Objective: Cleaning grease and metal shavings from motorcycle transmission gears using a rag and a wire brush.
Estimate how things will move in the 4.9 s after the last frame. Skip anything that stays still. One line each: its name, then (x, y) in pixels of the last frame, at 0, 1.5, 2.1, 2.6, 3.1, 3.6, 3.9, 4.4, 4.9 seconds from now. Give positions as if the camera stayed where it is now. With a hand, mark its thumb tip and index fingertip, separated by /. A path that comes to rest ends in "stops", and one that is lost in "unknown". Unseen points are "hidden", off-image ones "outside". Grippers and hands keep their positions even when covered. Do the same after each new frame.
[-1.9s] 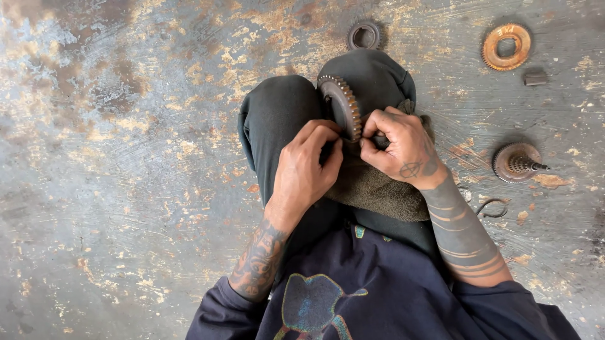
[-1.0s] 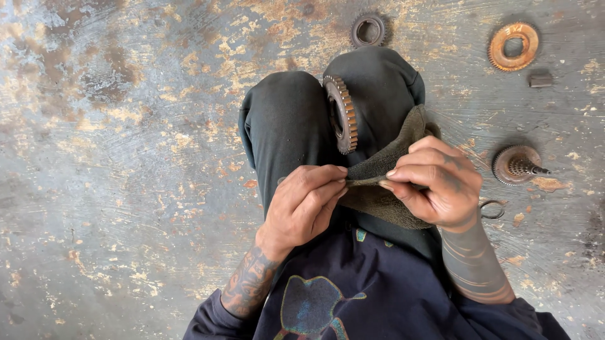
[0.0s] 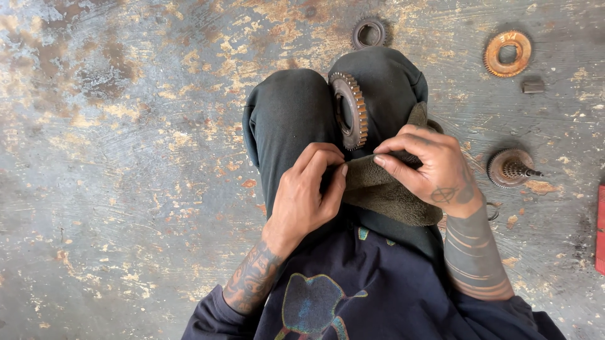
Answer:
olive green rag: (388, 189) (382, 192) (380, 188) (390, 192) (391, 183) (394, 184) (397, 166) (377, 195) (379, 192)
left hand: (344, 166)/(342, 165) (345, 148)/(343, 147) (330, 140)/(326, 144) (343, 171)/(344, 163) (352, 182)/(357, 166) (362, 181)/(371, 182) (375, 196)/(372, 186) (338, 192)/(343, 191) (341, 156)/(343, 160)
right hand: (381, 158)/(377, 155) (372, 139)/(376, 144) (358, 142)/(358, 141) (375, 160)/(373, 158) (391, 176)/(386, 171) (397, 183)/(396, 177) (380, 184)/(375, 184) (377, 185)/(377, 181) (376, 144)/(375, 152)

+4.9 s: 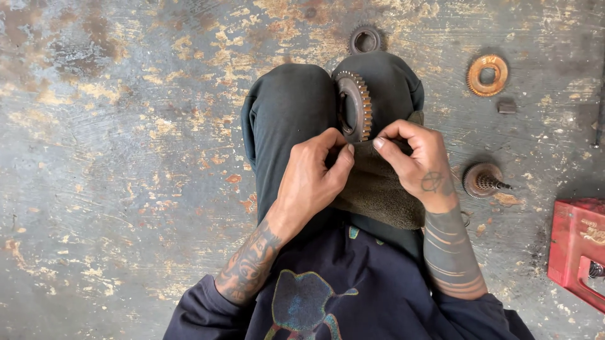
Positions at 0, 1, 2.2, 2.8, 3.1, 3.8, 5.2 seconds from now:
large dark steel gear: (354, 107) (359, 109) (355, 111) (352, 112) (355, 113) (355, 112) (366, 112)
olive green rag: (380, 189) (381, 192) (380, 192) (379, 196) (378, 197) (381, 197) (396, 181)
left hand: (348, 151)/(349, 156) (354, 150)/(351, 152) (350, 150)/(341, 157) (342, 147)/(337, 158) (345, 147)/(337, 156) (347, 145)/(339, 155) (357, 177)/(355, 185)
right hand: (380, 143)/(377, 151) (375, 144)/(378, 147) (373, 144)/(374, 143) (370, 146)/(369, 146) (371, 150)/(373, 147) (372, 145)/(373, 144) (406, 174)/(405, 167)

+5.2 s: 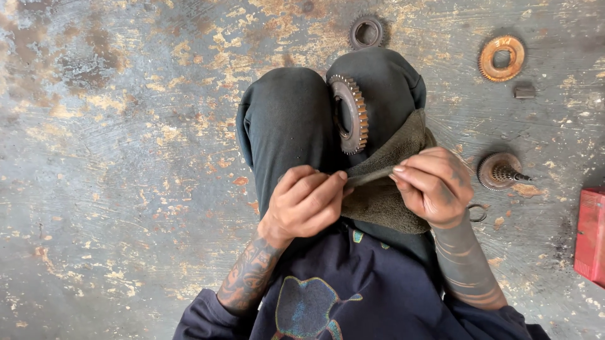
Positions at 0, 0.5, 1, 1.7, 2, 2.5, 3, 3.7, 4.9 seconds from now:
olive green rag: (386, 185) (386, 185) (377, 196) (379, 195) (378, 196) (380, 197) (376, 195) (370, 198) (371, 193)
left hand: (343, 185)/(343, 191) (349, 193)/(345, 198) (349, 162)/(337, 173) (348, 141)/(339, 151) (342, 138)/(343, 144) (354, 154)/(344, 148) (349, 150)/(346, 144) (340, 150)/(335, 147) (337, 140)/(335, 142)
right hand: (398, 177)/(396, 169) (405, 184)/(402, 174) (382, 148)/(383, 145) (381, 139)/(374, 145) (376, 143)/(373, 149) (375, 131)/(381, 146) (367, 140)/(368, 142) (369, 149)/(366, 157) (366, 141)/(369, 148)

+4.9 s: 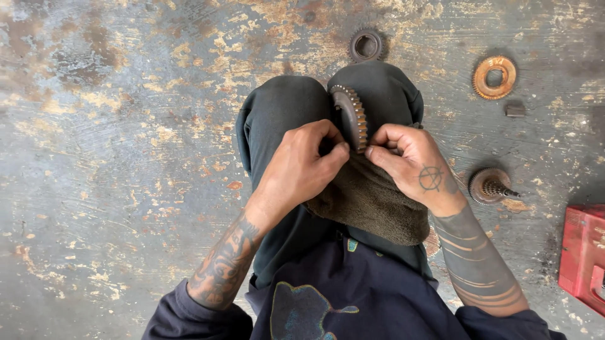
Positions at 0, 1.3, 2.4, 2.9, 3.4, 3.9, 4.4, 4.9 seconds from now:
olive green rag: (371, 203) (376, 208) (375, 209) (377, 208) (378, 207) (374, 210) (381, 208) (387, 209)
left hand: (340, 150)/(338, 152) (349, 157)/(344, 150) (358, 161)/(350, 153) (341, 158)/(337, 150) (346, 146)/(337, 140) (360, 159)/(351, 152) (350, 146)/(344, 140) (350, 194)/(344, 186)
right hand: (367, 152)/(369, 159) (376, 143)/(370, 147) (382, 136)/(376, 139) (381, 149)/(374, 150) (382, 150)/(376, 151) (382, 140)/(379, 135) (383, 153)/(380, 150) (389, 183)/(386, 182)

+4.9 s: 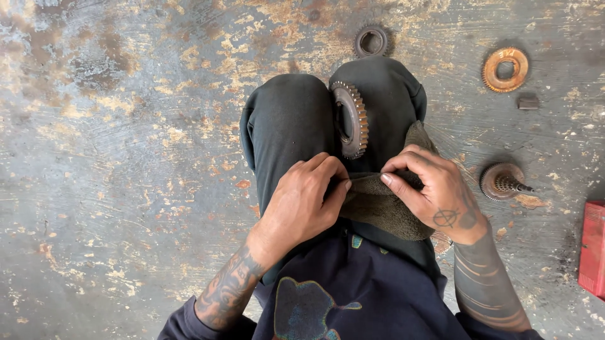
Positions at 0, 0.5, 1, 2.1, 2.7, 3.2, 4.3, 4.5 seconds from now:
large dark steel gear: (351, 120) (354, 122) (351, 113) (351, 114) (331, 168) (303, 264) (307, 40) (344, 33)
olive green rag: (386, 203) (382, 205) (385, 200) (374, 201) (378, 222) (401, 248) (459, 240) (512, 284)
left hand: (347, 188)/(342, 180) (352, 144)/(336, 101) (365, 162)/(352, 141) (350, 159)/(340, 112) (333, 256)/(318, 174) outside/(279, 320) (244, 138)/(280, 13) (295, 150)/(315, 24)
right hand: (388, 177)/(385, 175) (386, 171)/(387, 170) (389, 170)/(390, 167) (384, 171)/(382, 166) (401, 176)/(398, 173) (439, 207)/(440, 200) (506, 186)/(518, 176) (456, 167)/(481, 108)

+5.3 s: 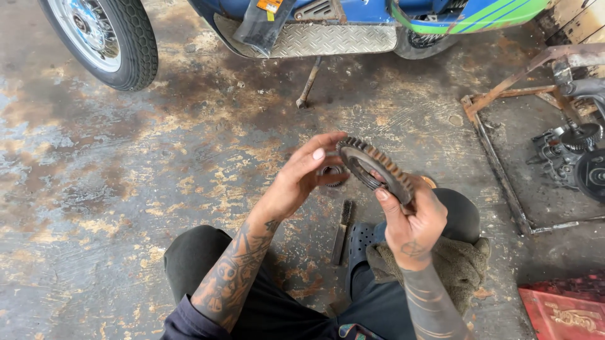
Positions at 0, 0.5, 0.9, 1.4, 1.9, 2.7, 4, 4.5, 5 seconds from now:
large dark steel gear: (375, 170) (354, 199) (352, 210) (350, 203) (351, 203) (339, 191) (333, 188) (356, 158) (354, 170)
left hand: (322, 153)/(347, 132) (332, 179)/(345, 171) (336, 177)/(350, 185) (331, 172)/(347, 179) (357, 180)/(349, 175) (355, 173)/(333, 167) (320, 147)/(328, 156) (334, 151)/(347, 163) (341, 166)/(350, 189)
right hand: (387, 191)/(390, 178) (350, 205)/(357, 203) (335, 217)/(340, 210) (334, 221)/(340, 211) (336, 221)/(341, 209) (341, 221)/(347, 203) (341, 221)/(349, 199) (379, 168)/(381, 154) (384, 163)/(369, 149)

